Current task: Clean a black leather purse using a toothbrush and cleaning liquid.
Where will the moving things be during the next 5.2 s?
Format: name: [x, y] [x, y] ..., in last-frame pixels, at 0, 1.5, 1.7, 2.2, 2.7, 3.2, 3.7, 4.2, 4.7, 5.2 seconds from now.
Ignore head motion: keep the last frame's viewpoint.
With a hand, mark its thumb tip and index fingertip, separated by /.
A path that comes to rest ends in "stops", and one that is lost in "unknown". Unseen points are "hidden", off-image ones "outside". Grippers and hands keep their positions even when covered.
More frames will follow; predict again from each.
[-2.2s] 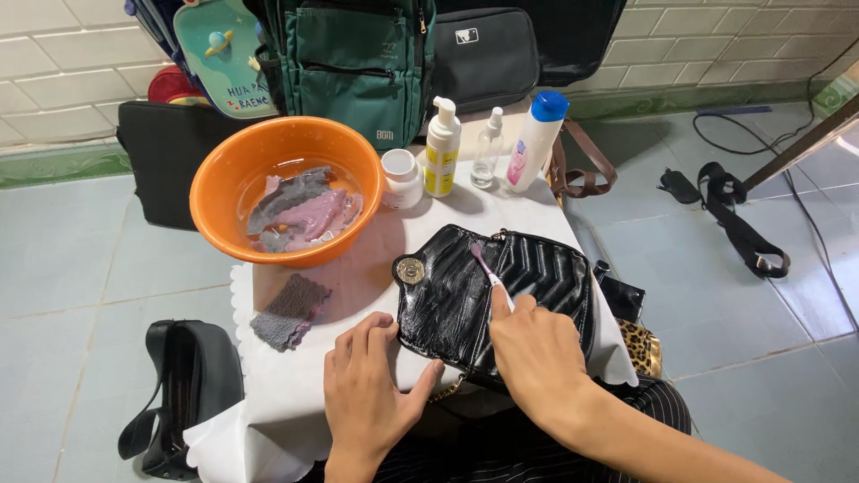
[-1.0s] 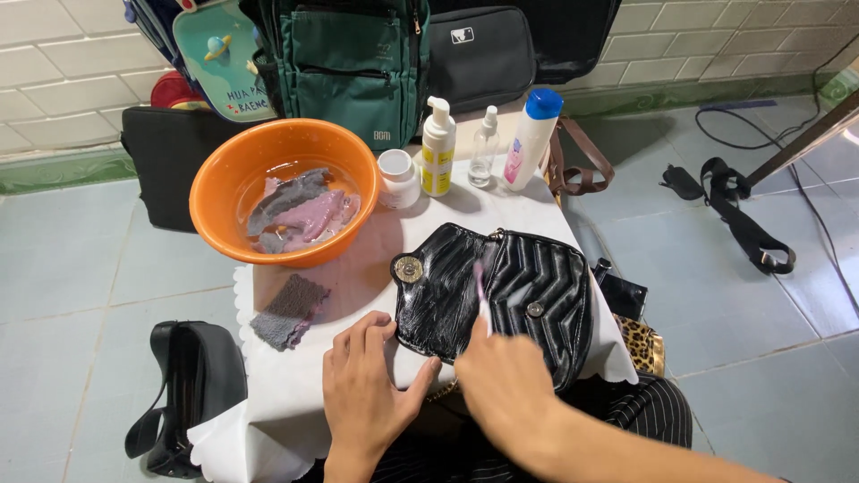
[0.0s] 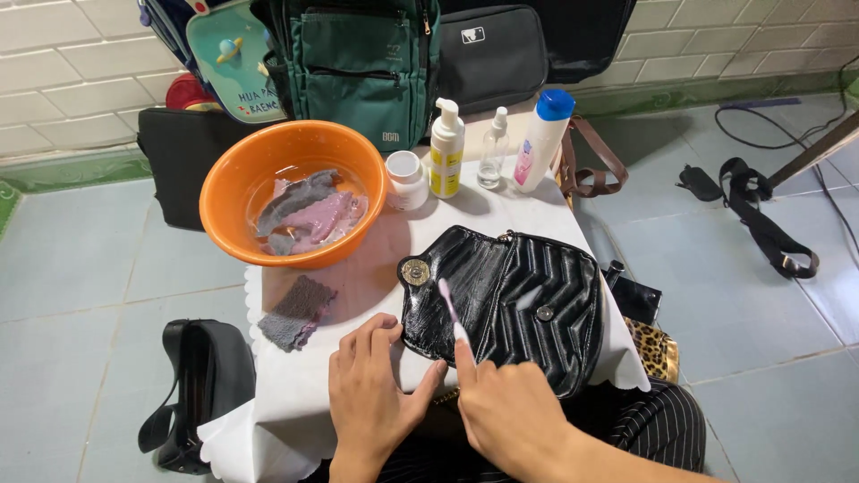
pink and white toothbrush: [455, 321] [449, 307] [475, 265] [458, 274] [438, 314] [451, 298] [439, 297] [441, 361] [444, 334] [460, 326]
right hand: [470, 394]/[469, 334] [461, 370]/[466, 319] [482, 311]/[488, 277] [472, 323]/[469, 276] [457, 376]/[455, 326] [472, 357]/[466, 309] [463, 350]/[454, 311] [481, 430]/[464, 375] [477, 402]/[465, 357] [492, 389]/[475, 343]

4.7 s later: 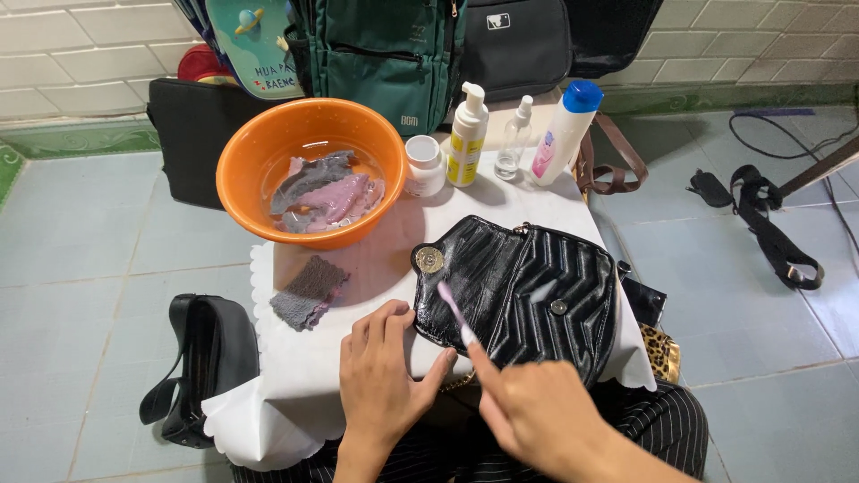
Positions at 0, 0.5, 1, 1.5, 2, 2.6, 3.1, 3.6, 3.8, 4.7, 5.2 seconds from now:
pink and white toothbrush: [462, 323] [477, 317] [447, 349] [493, 275] [500, 264] [614, 303] [573, 349] [546, 337] [576, 293] [533, 341] [532, 343]
black quilted leather purse: [515, 299] [515, 299] [515, 299] [515, 299] [515, 299] [515, 299] [509, 306] [499, 306] stops
left hand: [451, 354]/[412, 315] [450, 354]/[415, 308] [445, 355]/[417, 301] [453, 355]/[414, 301] [454, 357]/[417, 302] [527, 422]/[503, 368] [490, 367]/[479, 339] [469, 377]/[459, 334] [461, 384]/[455, 336] [459, 386]/[435, 317] [458, 389]/[431, 315]
right hand: [491, 394]/[481, 348] [508, 382]/[492, 335] [484, 416]/[467, 363] [515, 325]/[502, 285] [521, 309]/[512, 278] [632, 356]/[629, 293] [611, 400]/[602, 359] [592, 370]/[575, 339] [610, 343]/[599, 310] [568, 404]/[556, 357] [575, 401]/[558, 362]

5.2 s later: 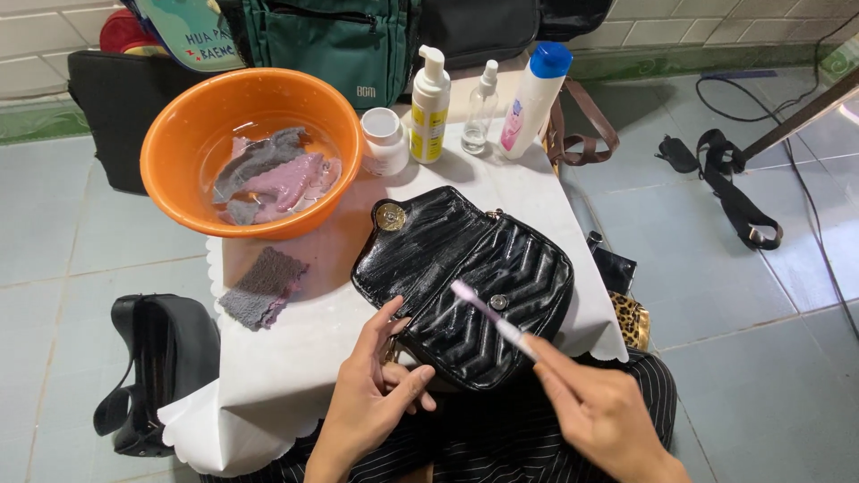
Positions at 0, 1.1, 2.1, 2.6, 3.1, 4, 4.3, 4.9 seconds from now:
pink and white toothbrush: [501, 323] [502, 392] [528, 313] [517, 303] [561, 285] [569, 300] [568, 323] [553, 342]
left hand: [425, 377]/[394, 301] [431, 371]/[412, 312] [430, 370]/[407, 321] [432, 369]/[408, 323] [431, 368]/[408, 323] [428, 368]/[404, 323] [429, 369]/[410, 323] [433, 365]/[421, 319]
right hand: [545, 379]/[528, 341] [559, 443]/[544, 400] [565, 351]/[553, 340] [551, 343]/[545, 326] [593, 327]/[589, 315] [603, 343]/[596, 328] [607, 365]/[601, 357] [589, 389]/[584, 374]

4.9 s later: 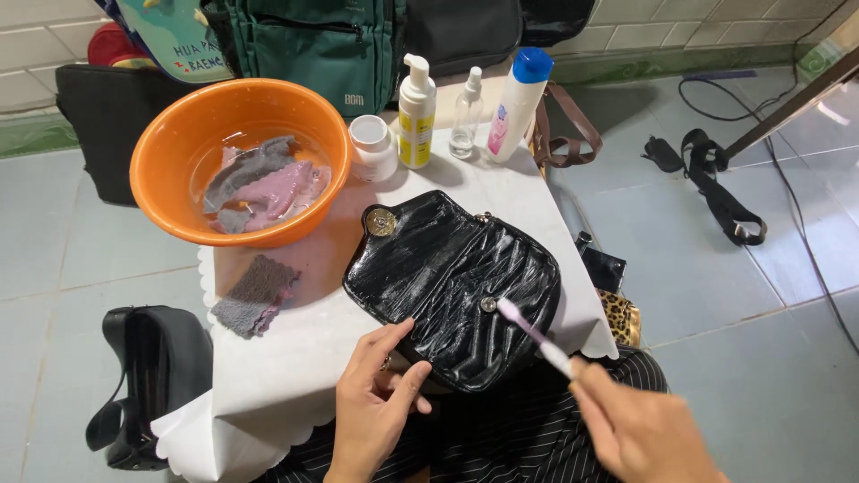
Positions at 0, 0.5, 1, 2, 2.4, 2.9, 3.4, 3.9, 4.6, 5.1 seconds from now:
pink and white toothbrush: [545, 345] [550, 274] [579, 360] [511, 363] [497, 350] [491, 321] [463, 380] [528, 268] [496, 318] [513, 299]
left hand: [426, 370]/[414, 325] [426, 372]/[409, 325] [425, 375]/[409, 325] [454, 401]/[403, 317] stops
right hand: [582, 390]/[576, 375] [579, 313]/[579, 296] [620, 394]/[606, 399] [551, 404]/[540, 384] [533, 391]/[523, 372] [524, 357]/[520, 343] [514, 425]/[496, 406] [555, 303]/[549, 298] [535, 360]/[530, 342] [548, 335]/[545, 328]

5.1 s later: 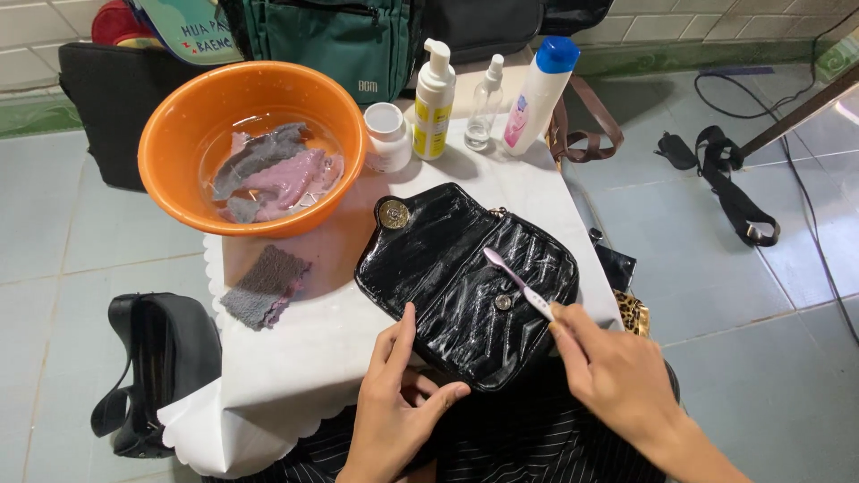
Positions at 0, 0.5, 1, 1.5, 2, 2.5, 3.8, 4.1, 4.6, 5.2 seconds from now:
pink and white toothbrush: [526, 290] [467, 374] [505, 321] [522, 305] [540, 258] [551, 276] [567, 330] [566, 340] [587, 307] [596, 298]
right hand: [562, 328]/[559, 320] [513, 419]/[496, 393] [542, 366]/[532, 348] [561, 345]/[553, 331] [574, 296]/[570, 288] [597, 313]/[584, 300] [615, 375]/[611, 374] [615, 388]/[610, 380] [628, 355]/[622, 332] [640, 339]/[639, 323]

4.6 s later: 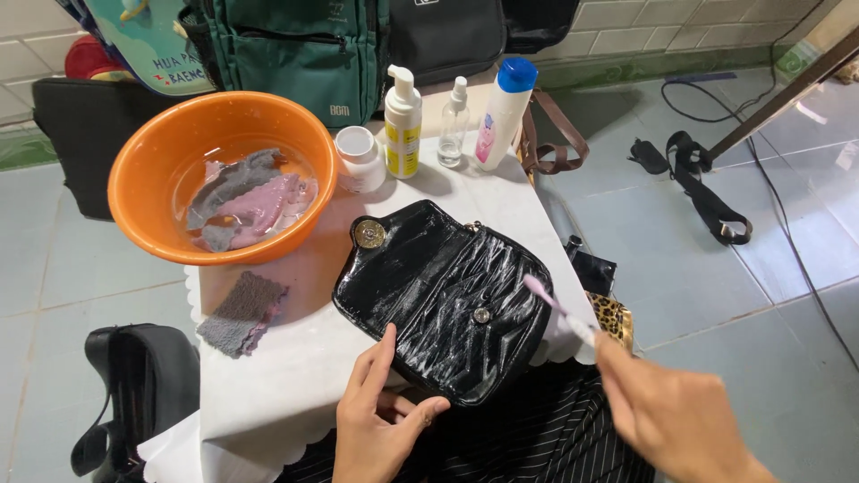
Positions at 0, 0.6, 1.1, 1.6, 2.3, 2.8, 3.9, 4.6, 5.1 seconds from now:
pink and white toothbrush: [569, 318] [576, 309] [552, 351] [550, 298] [491, 316] [485, 322] [500, 340] [475, 389] [508, 330]
right hand: [610, 364]/[604, 341] [621, 347]/[619, 332] [603, 395]/[594, 373] [582, 336]/[579, 327] [530, 353]/[525, 337] [525, 367]/[519, 354] [538, 379]/[532, 360] [523, 434]/[509, 412] [548, 370]/[541, 351]

